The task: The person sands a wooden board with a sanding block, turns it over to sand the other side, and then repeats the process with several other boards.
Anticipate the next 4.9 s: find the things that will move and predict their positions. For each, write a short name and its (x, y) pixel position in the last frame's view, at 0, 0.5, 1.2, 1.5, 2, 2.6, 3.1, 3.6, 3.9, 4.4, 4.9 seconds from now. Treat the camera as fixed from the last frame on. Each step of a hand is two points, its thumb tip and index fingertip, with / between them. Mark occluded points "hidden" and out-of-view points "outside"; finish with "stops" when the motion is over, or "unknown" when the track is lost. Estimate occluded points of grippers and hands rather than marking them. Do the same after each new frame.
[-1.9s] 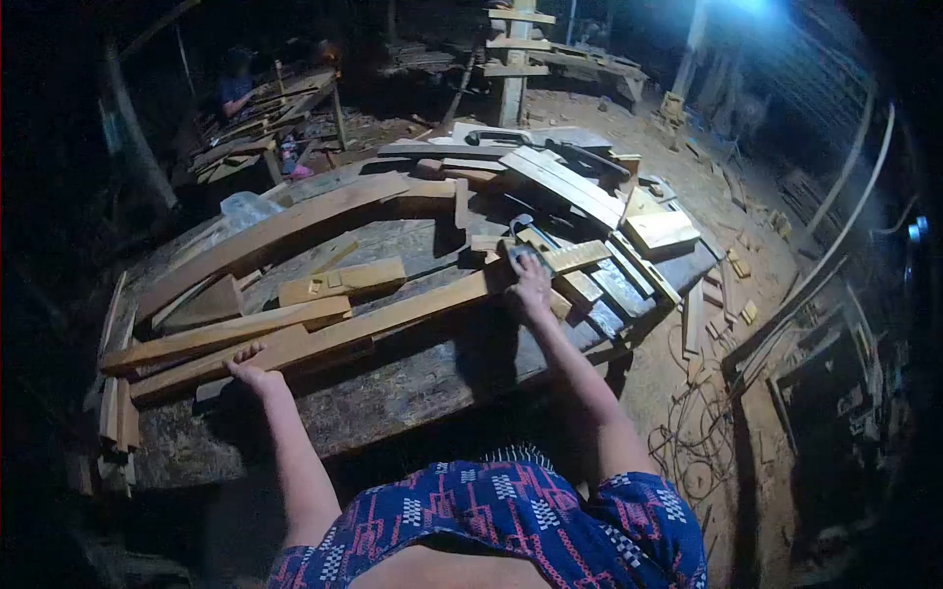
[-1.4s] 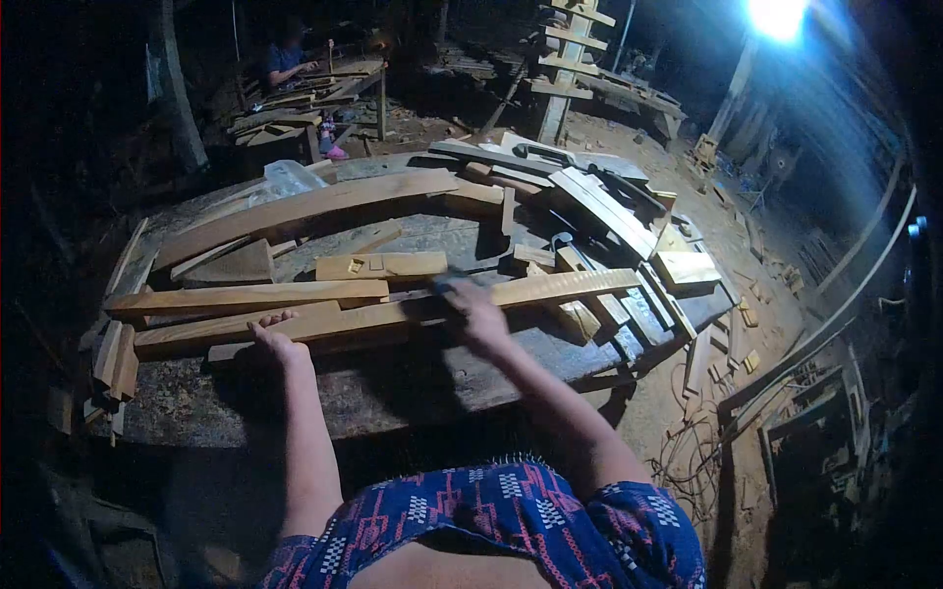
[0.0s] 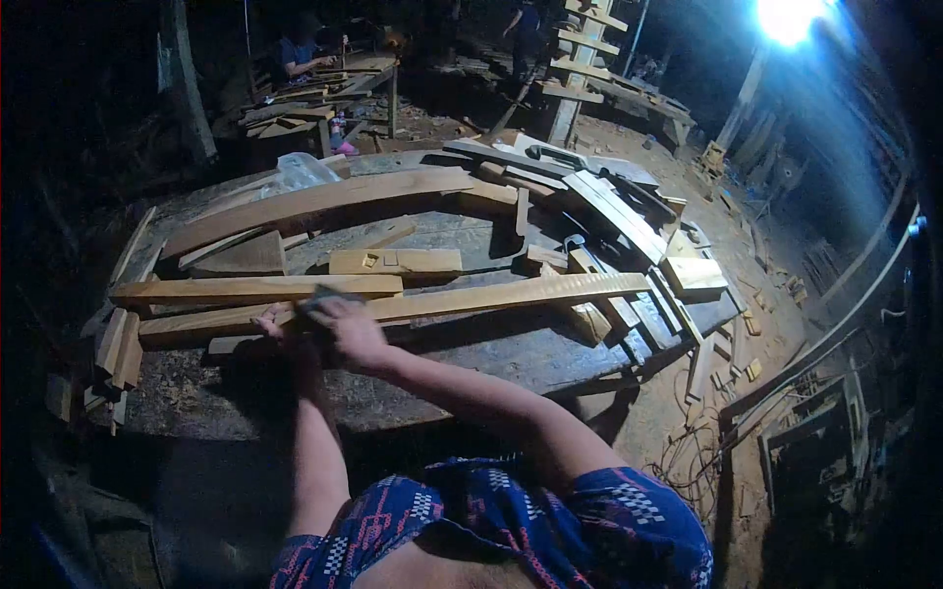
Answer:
dark sanding block: (324, 305) (501, 273) (631, 271) (631, 272) (647, 277) (632, 276) (638, 280) (562, 289) (646, 278) (545, 292) (603, 285)
long tapered wooden board: (398, 308) (391, 311) (421, 308) (425, 306) (436, 305) (427, 305) stops
left hand: (255, 320)/(276, 308) (274, 311)/(277, 309) stops
right hand: (324, 337)/(313, 309) (511, 294)/(501, 277) (620, 278)/(625, 274) (624, 277)/(632, 276) (639, 292)/(651, 282) (626, 293)/(637, 275) (630, 293)/(635, 281) (557, 328)/(556, 299) (646, 291)/(650, 279) (545, 329)/(544, 298) (586, 308)/(597, 280)

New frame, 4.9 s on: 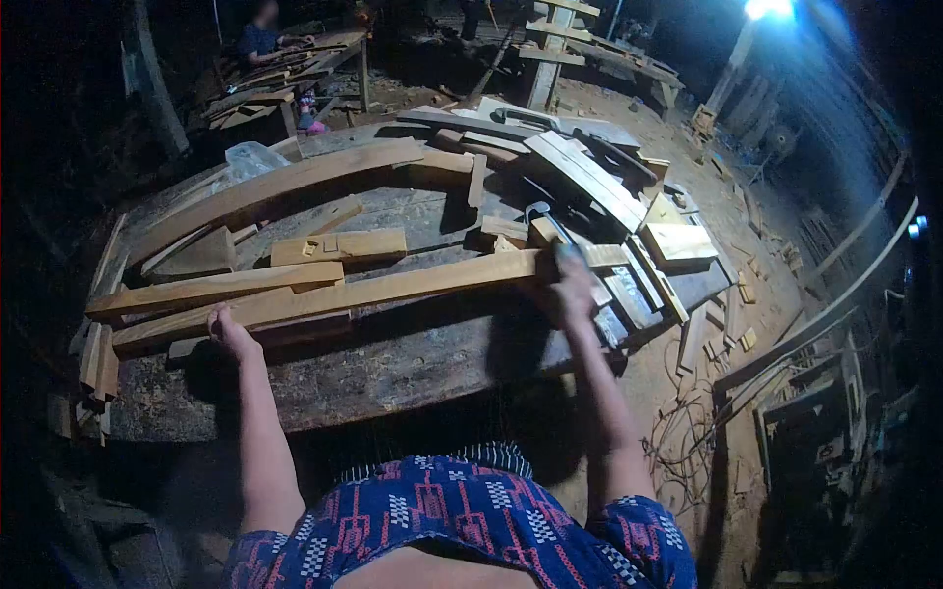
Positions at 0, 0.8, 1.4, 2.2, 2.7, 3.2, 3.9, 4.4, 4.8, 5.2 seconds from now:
dark sanding block: (567, 259) (544, 262) (590, 257) (615, 245) (458, 261) (314, 289) (451, 274) (607, 245) (448, 268) (448, 260)
long tapered wooden board: (368, 290) (367, 290) (371, 291) (370, 290) (339, 294) (360, 292) (365, 293) (361, 293) (354, 294) (325, 298)
right hand: (549, 285)/(559, 254) (529, 285)/(528, 262) (582, 268)/(588, 257) (610, 265)/(615, 246) (462, 297)/(453, 267) (336, 324)/(313, 301) (458, 323)/(446, 287) (600, 268)/(614, 252) (466, 308)/(446, 277) (445, 283)/(437, 259)

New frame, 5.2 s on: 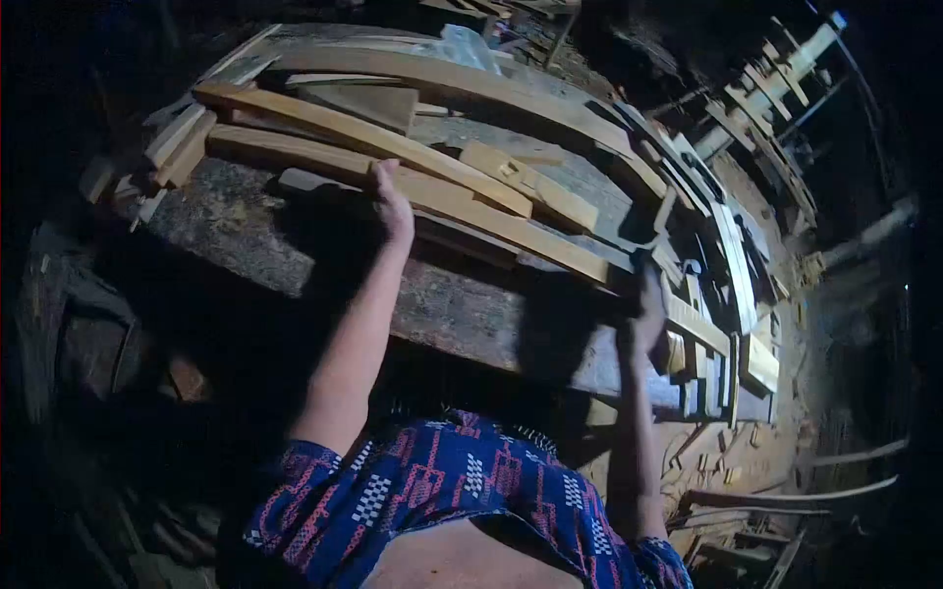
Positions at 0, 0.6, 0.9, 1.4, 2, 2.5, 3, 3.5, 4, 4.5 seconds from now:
dark sanding block: (645, 274) (555, 241) (418, 182) (697, 304) (711, 330) (706, 328) (686, 320) (681, 366) (687, 370) (707, 303)
long tapered wooden board: (508, 228) (499, 227) (513, 232) (544, 247) (539, 246) (535, 244) (538, 242) (546, 239) (575, 238) (555, 232)
left hand: (372, 169)/(394, 166) (368, 173)/(391, 166) (396, 176)/(398, 164) (399, 171)/(393, 158) (397, 173)/(391, 159) (396, 172)/(392, 160) (399, 169)/(395, 160) (396, 164)/(393, 151) (400, 129)/(403, 148) (404, 155)/(404, 168)
right hand: (631, 290)/(636, 265) (533, 277)/(533, 235) (396, 216)/(396, 174) (671, 323)/(686, 305) (700, 332)/(713, 321) (688, 346)/(708, 321) (657, 337)/(685, 312) (687, 378)/(673, 361) (698, 381)/(685, 359) (677, 312)/(706, 295)

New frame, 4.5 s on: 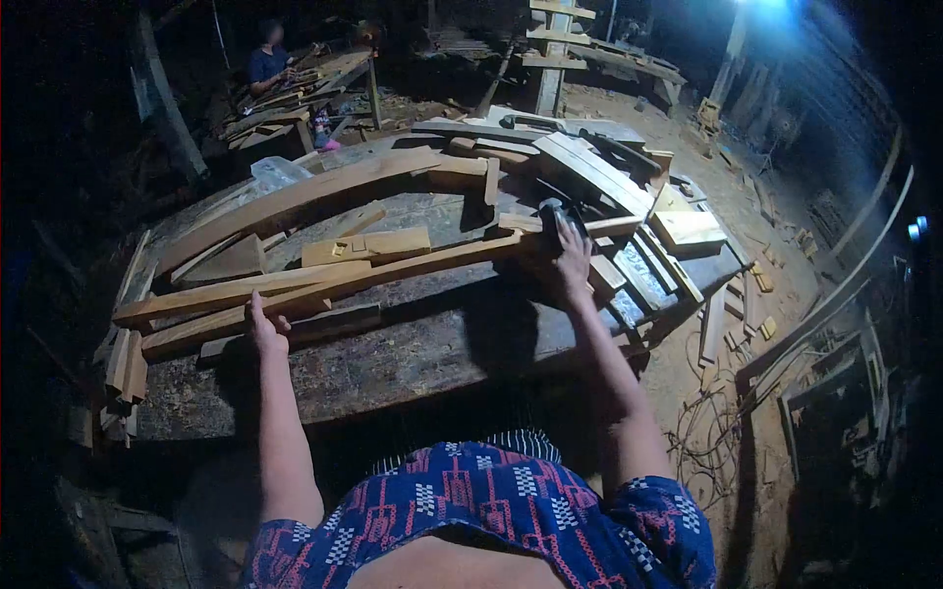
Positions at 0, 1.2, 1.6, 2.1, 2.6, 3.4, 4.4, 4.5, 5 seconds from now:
dark sanding block: (561, 225) (516, 227) (627, 215) (320, 281) (410, 244) (619, 213) (622, 234) (623, 236) (519, 245)
long tapered wooden board: (395, 269) (397, 271) (393, 273) (360, 285) (377, 278) (398, 275) (388, 284) stops
right hand: (541, 253)/(554, 220) (526, 259)/(515, 234) (614, 233)/(627, 212) (326, 319)/(308, 290) (415, 276)/(401, 251) (607, 234)/(619, 205) (613, 237)/(617, 226) (612, 240)/(618, 239) (519, 268)/(518, 242)

